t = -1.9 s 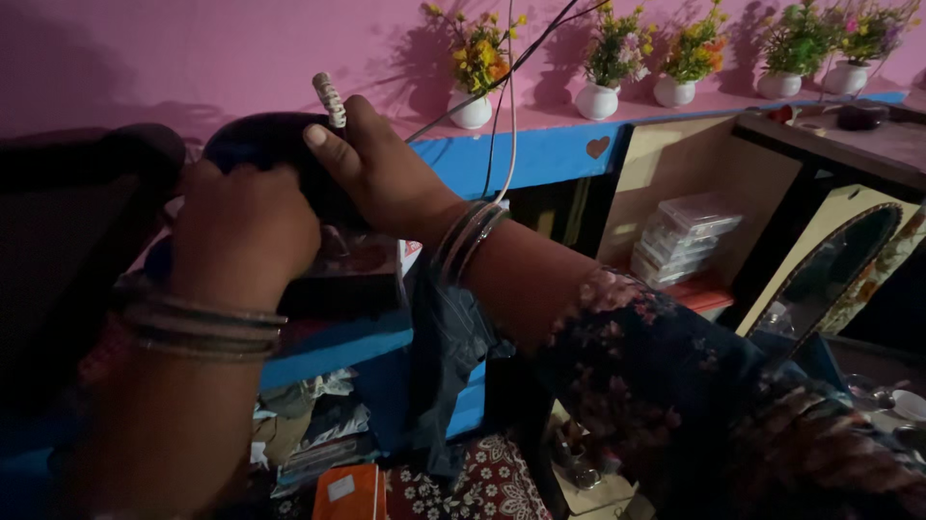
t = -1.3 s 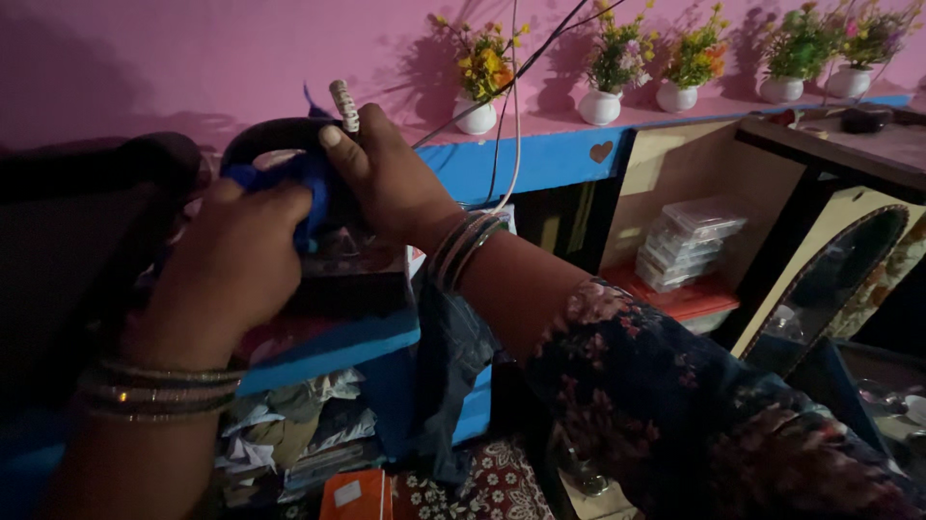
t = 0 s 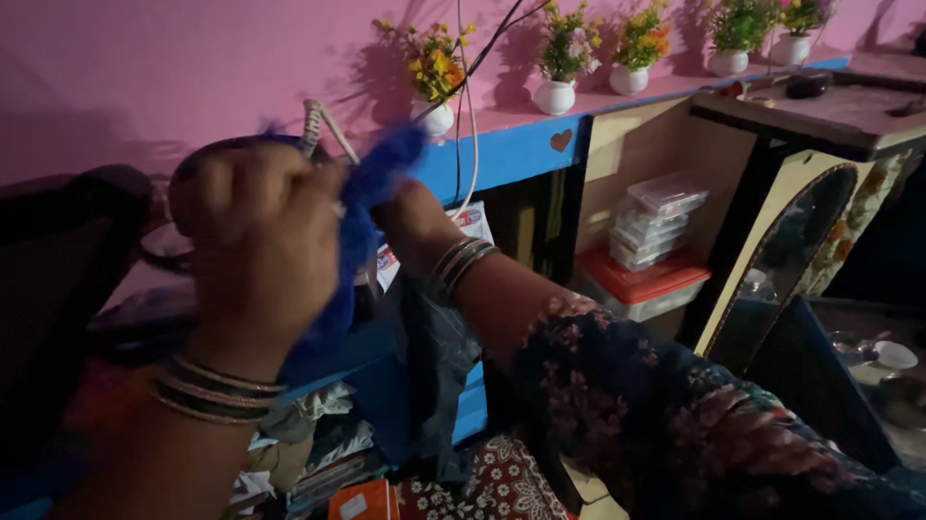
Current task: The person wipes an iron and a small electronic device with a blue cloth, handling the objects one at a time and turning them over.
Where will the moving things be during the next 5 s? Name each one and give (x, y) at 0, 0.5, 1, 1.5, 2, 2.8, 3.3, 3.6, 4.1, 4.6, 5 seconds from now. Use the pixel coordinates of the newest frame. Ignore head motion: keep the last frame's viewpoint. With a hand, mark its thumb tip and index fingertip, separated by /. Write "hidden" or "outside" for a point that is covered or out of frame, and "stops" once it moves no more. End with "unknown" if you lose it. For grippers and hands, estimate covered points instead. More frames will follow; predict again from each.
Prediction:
black electric iron: (239, 181) (291, 182) (285, 203) (280, 196) (282, 192) (274, 200) (266, 190) (270, 192) stops
blue cloth: (352, 231) (314, 243) (325, 275) (316, 262) (316, 263) (307, 267) (305, 258) stops
left hand: (328, 205)/(334, 181) (282, 109)/(293, 106) (311, 151)/(280, 140) (284, 150)/(266, 137) (286, 147)/(266, 135) (288, 147)/(266, 133) (281, 147)/(267, 125) (285, 143)/(267, 124) (286, 146)/(261, 139) (288, 143)/(262, 131) (285, 141)/(265, 122)
right hand: (368, 209)/(358, 207) (352, 223)/(353, 175) (368, 246)/(354, 209) (339, 207)/(323, 161) (334, 222)/(345, 154) (323, 224)/(324, 166) (282, 246)/(324, 143) (306, 239)/(335, 177) (318, 241)/(324, 189) (322, 227)/(363, 169) (335, 211)/(355, 167)

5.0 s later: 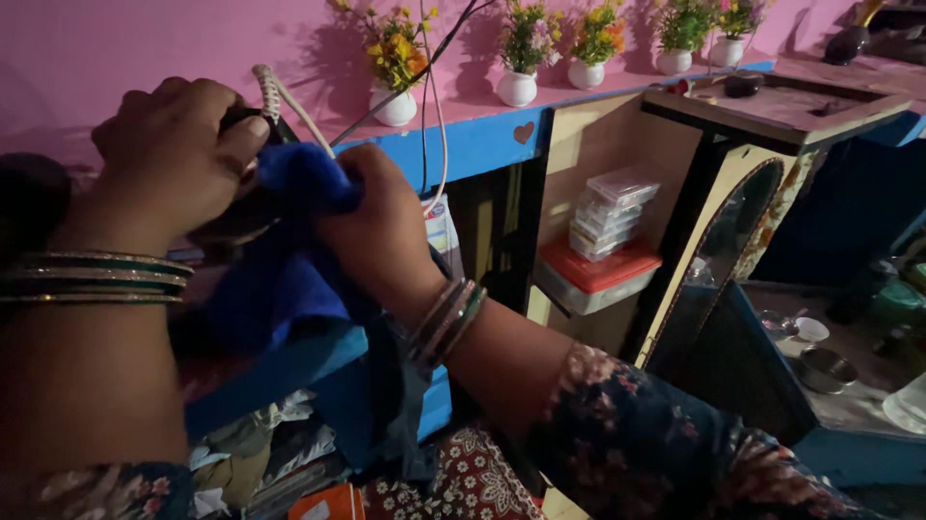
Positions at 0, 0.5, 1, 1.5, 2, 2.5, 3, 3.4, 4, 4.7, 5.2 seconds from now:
black electric iron: (243, 191) (118, 163) (118, 163) (241, 160) (207, 181) (212, 176) (249, 159) (204, 180) (235, 180) (206, 185) (170, 184)
blue cloth: (287, 253) (282, 213) (211, 180) (209, 178) (135, 231) (191, 224) (239, 201) (124, 256) (231, 245) (168, 271) (158, 288)
left hand: (258, 132)/(233, 111) (262, 141)/(241, 65) (162, 87)/(139, 57) (163, 90)/(144, 103) (89, 154)/(55, 171) (130, 121)/(99, 152) (214, 92)/(194, 121) (77, 159)/(104, 183) (257, 220)/(131, 196) (101, 233)/(68, 201) (105, 242)/(122, 235)
right hand: (316, 208)/(338, 161) (314, 37)/(233, 58) (240, 160)/(225, 46) (242, 182)/(275, 116) (247, 159)/(283, 128) (244, 166)/(275, 129) (261, 185)/(280, 135) (232, 170)/(271, 135) (255, 154)/(276, 133) (251, 158)/(289, 151) (242, 155)/(279, 137)

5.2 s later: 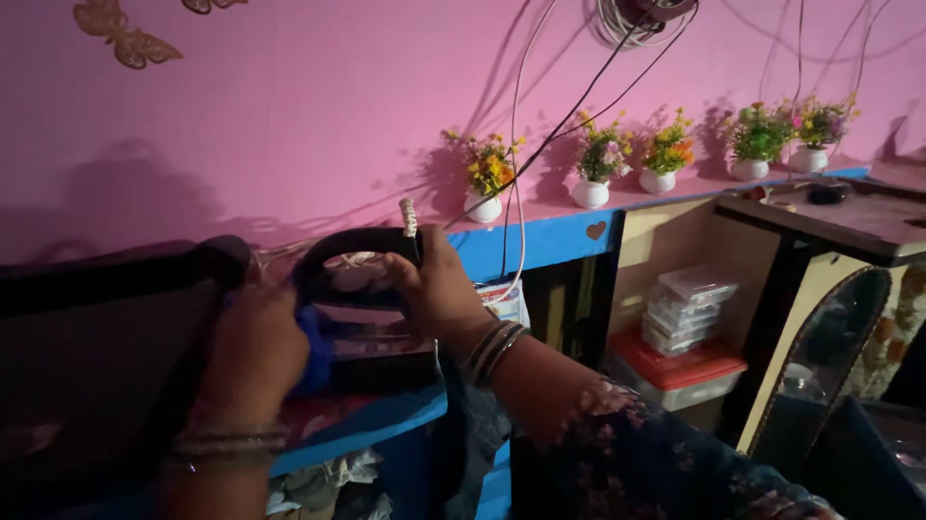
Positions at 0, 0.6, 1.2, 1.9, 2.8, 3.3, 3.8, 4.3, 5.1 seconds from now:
black electric iron: (359, 283) (361, 288) (353, 244) (332, 276) (351, 253) (338, 261) (340, 277) (338, 291) (333, 288)
blue cloth: (311, 350) (292, 321) (254, 267) (214, 265) (300, 297) (321, 322) (338, 329) (306, 362) (292, 292)
left hand: (286, 313)/(294, 308) (280, 280)/(281, 280) (199, 238)/(239, 217) (181, 213)/(166, 203) (300, 242)/(270, 237) (325, 295)/(306, 260) (338, 311)/(329, 274) (310, 290)/(330, 266) (268, 253)/(243, 239)
right hand: (389, 257)/(412, 243) (392, 276)/(419, 262) (423, 223)/(428, 211) (386, 301)/(380, 257) (370, 261)/(369, 277) (330, 261)/(340, 263) (333, 268)/(356, 270) (335, 269)/(353, 259) (337, 309)/(349, 258)

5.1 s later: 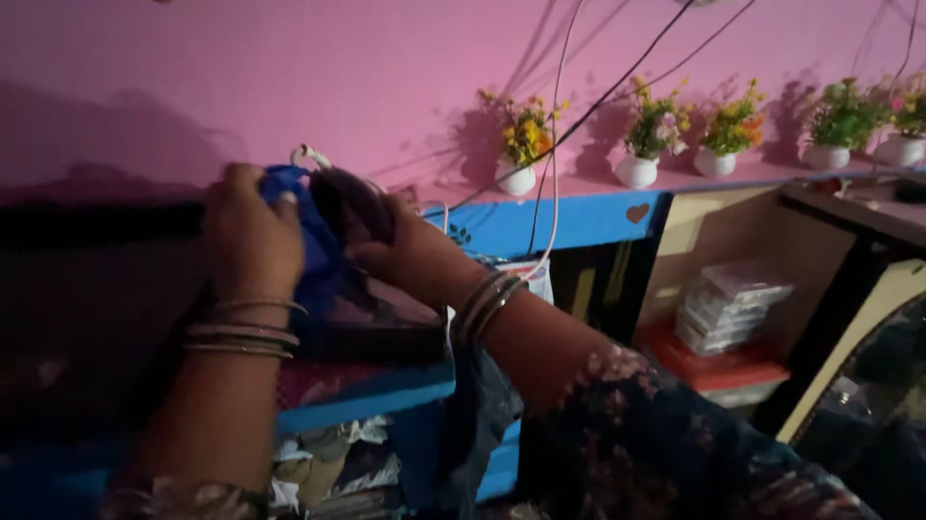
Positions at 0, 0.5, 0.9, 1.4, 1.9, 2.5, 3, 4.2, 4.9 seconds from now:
black electric iron: (347, 238) (350, 231) (359, 230) (351, 231) (353, 226) (357, 221) (358, 237) (351, 221) (348, 225)
blue cloth: (307, 238) (308, 229) (310, 221) (312, 210) (347, 262) (343, 240) (322, 259) (376, 264) (322, 245)
left hand: (285, 196)/(261, 179) (312, 260)/(333, 233) (330, 227)/(330, 230) (321, 240)/(323, 228) (340, 289)/(357, 255) (333, 281)/(352, 251) (309, 247)/(314, 238) (370, 281)/(374, 256) (319, 272)/(320, 265)
right hand: (349, 260)/(367, 209) (352, 271)/(380, 212) (355, 278)/(383, 222) (358, 285)/(379, 213) (363, 293)/(383, 208) (370, 292)/(389, 208) (368, 299)/(385, 222) (378, 228)/(374, 207) (372, 222)/(371, 219)

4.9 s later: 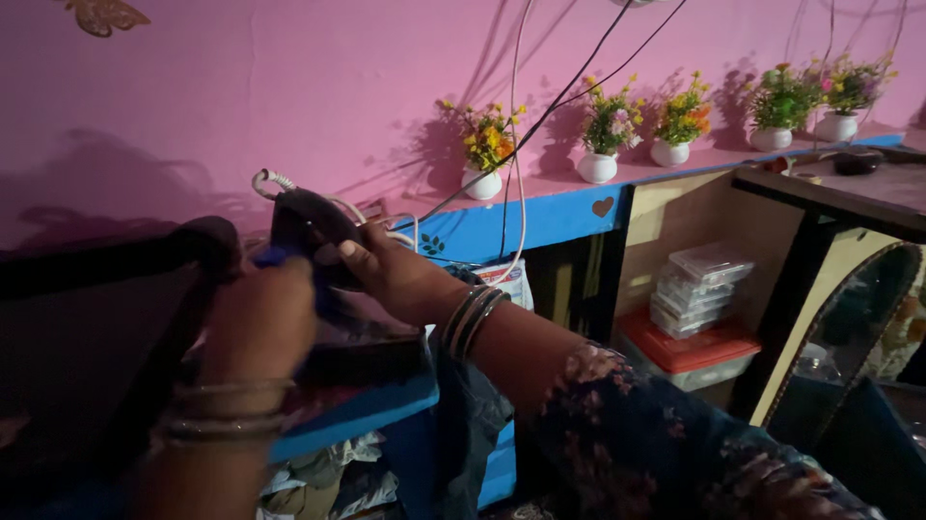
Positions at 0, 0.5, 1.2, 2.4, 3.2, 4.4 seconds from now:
black electric iron: (321, 253) (316, 240) (328, 252) (334, 252) (327, 265) (360, 277)
blue cloth: (297, 274) (352, 354) (276, 255) (311, 279) (258, 235) (348, 211)
left hand: (296, 303)/(297, 295) (361, 312)/(346, 276) (254, 233)/(239, 214) (352, 319)/(293, 291) (287, 240)/(258, 225) (371, 235)/(351, 210)
right hand: (345, 248)/(345, 244) (359, 241)/(338, 233) (349, 251)/(341, 255) (353, 249)/(342, 246) (335, 295)/(349, 247) (350, 300)/(354, 275)

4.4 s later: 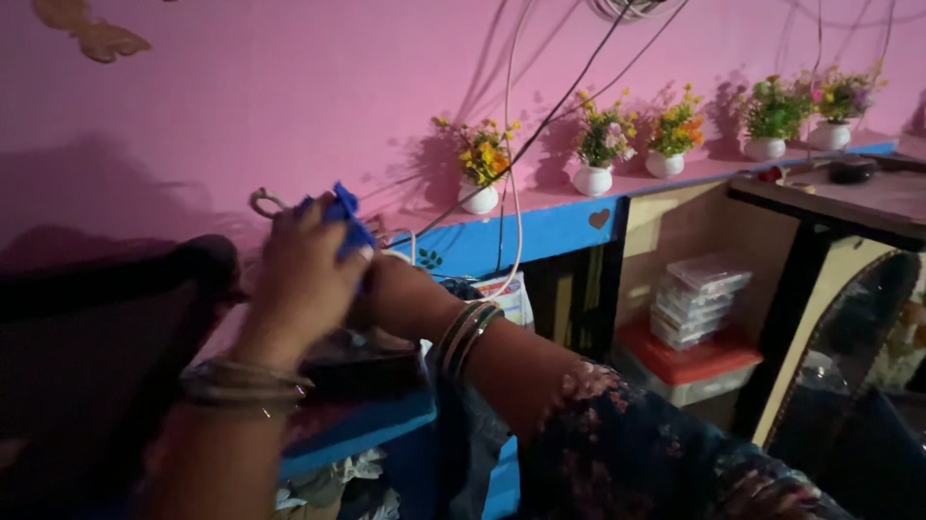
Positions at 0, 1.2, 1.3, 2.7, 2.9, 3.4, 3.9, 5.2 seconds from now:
black electric iron: (354, 289) (316, 276) (326, 271) (318, 261) (321, 261) (307, 262) (375, 244) (313, 272)
blue cloth: (340, 224) (274, 236) (270, 245) (270, 314) (292, 306) (307, 291) (293, 235) (269, 250)
left hand: (364, 247)/(344, 223) (278, 278)/(301, 247) (272, 292)/(295, 258) (253, 349)/(295, 333) (277, 328)/(309, 284) (330, 337)/(356, 315) (363, 280)/(369, 260) (276, 234)/(253, 234)
right hand: (344, 312)/(348, 287) (342, 221)/(345, 182) (344, 219)/(345, 210) (358, 229)/(351, 207) (351, 238)/(347, 222) (352, 229)/(344, 232) (392, 165)/(350, 214) (320, 268)/(333, 191)

